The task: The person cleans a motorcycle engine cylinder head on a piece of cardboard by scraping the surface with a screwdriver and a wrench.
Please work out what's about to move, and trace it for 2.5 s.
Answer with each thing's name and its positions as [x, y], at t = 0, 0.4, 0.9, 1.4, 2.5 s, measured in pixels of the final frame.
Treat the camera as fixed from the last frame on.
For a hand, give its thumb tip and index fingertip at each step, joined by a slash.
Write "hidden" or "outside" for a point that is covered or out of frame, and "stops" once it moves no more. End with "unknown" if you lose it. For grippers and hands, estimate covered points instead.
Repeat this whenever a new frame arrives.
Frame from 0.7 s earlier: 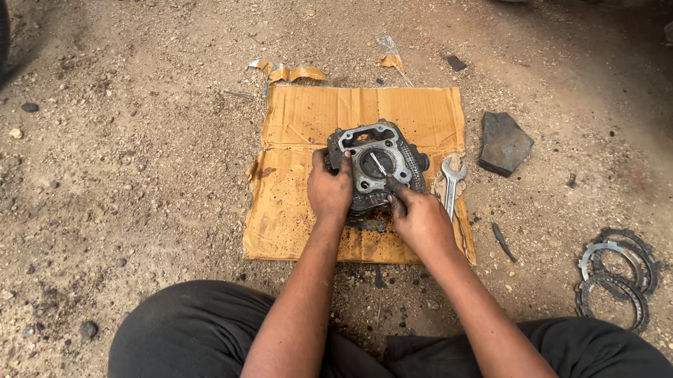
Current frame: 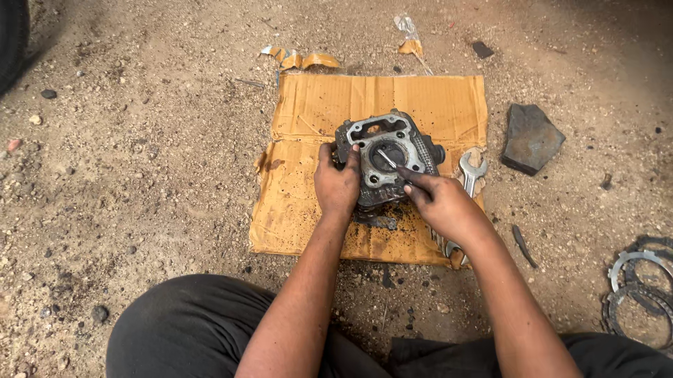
right hand: [401, 190]/[398, 177] [404, 199]/[402, 179] [407, 174]/[416, 171] [414, 195]/[418, 174] [420, 190]/[411, 176]

